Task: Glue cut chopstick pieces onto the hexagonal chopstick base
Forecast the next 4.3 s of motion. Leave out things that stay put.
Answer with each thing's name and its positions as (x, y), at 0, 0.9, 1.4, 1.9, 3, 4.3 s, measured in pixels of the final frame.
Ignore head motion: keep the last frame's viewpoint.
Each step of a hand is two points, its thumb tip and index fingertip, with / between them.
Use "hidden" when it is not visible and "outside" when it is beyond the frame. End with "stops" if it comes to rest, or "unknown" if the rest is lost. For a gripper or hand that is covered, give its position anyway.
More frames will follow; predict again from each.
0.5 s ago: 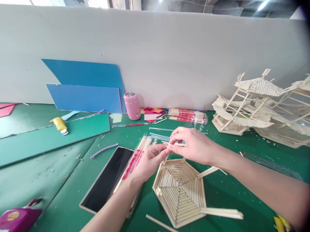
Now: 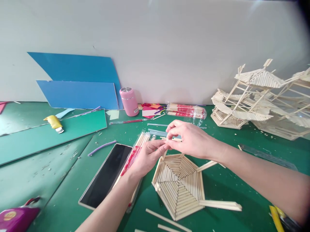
left hand: (169, 146)/(176, 144) (156, 143)/(158, 136) (137, 175)/(137, 165) (160, 154)/(159, 150) (163, 161)/(163, 165) (162, 161)/(161, 168)
right hand: (169, 141)/(170, 144) (181, 121)/(177, 110) unknown

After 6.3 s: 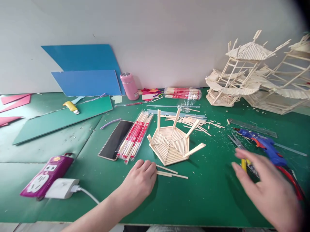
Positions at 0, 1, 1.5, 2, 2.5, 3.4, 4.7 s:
pair of cut chopstick pieces: (170, 172) (173, 178) (174, 176) (180, 176) stops
single cut chopstick piece: (159, 173) (163, 177) (166, 176) (171, 183) (170, 184) (167, 181) (168, 182)
left hand: (154, 174)/(156, 175) (157, 174)/(157, 178) (159, 177)/(159, 182) (166, 177)/(168, 179) (167, 176)/(168, 178) (167, 176)/(167, 178) (164, 176)/(167, 178)
right hand: (235, 169)/(235, 156) (189, 176)/(187, 182) (187, 178)/(187, 183) (198, 161)/(194, 159) (188, 157)/(183, 155) (187, 155)/(183, 157) (186, 156)/(181, 154)

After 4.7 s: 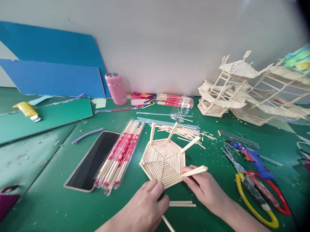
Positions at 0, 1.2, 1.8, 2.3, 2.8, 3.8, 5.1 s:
pair of cut chopstick pieces: (180, 204) (186, 206) (190, 199) (189, 199) (194, 202) (165, 208) (160, 197)
single cut chopstick piece: (167, 222) (168, 209) (154, 189) (149, 175) (144, 188) stops
left hand: (160, 209)/(164, 211) (173, 210)/(173, 215) (161, 205)/(160, 197) (149, 193)/(150, 186) (198, 206)/(201, 204) (158, 203)/(157, 209) (157, 198)/(162, 182)
right hand: (186, 179)/(180, 176) (207, 203)/(199, 208) (210, 205)/(206, 212) (210, 204)/(206, 210) (195, 222)/(200, 225) (153, 170)/(147, 160) (149, 159)/(145, 163)

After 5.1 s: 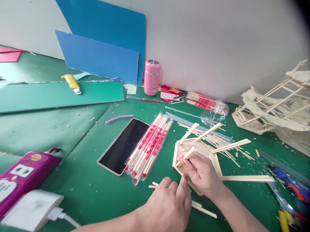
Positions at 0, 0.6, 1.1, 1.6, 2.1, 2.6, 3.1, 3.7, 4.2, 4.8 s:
pair of cut chopstick pieces: (195, 206) (194, 204) (193, 204) (179, 158) (184, 154) stops
left hand: (186, 204)/(191, 188) (182, 194)/(187, 185) (184, 199)/(187, 190) (188, 160)/(190, 148) (196, 157)/(199, 158) (196, 157)/(199, 157) (196, 157)/(200, 158) (197, 156)/(195, 162) stops
right hand: (184, 160)/(179, 163) (184, 159)/(180, 164) (185, 159)/(180, 162) (186, 159)/(180, 161) (189, 159)/(179, 155) stops

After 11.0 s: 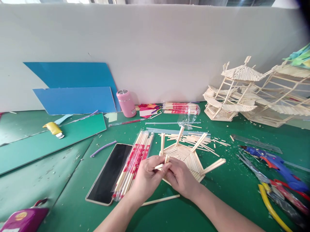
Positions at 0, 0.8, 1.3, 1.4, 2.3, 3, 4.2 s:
pair of cut chopstick pieces: (159, 167) (159, 166) (150, 163) (151, 163) (160, 164) stops
left hand: (169, 165)/(173, 163) (169, 165)/(172, 164) (164, 168)/(164, 158) (165, 169)/(164, 158) (170, 165)/(165, 174) stops
right hand: (164, 169)/(158, 170) (164, 170)/(157, 171) (169, 168)/(162, 165) (170, 170)/(163, 167) (163, 172)/(159, 172) (163, 171)/(160, 172) (163, 172)/(161, 174)

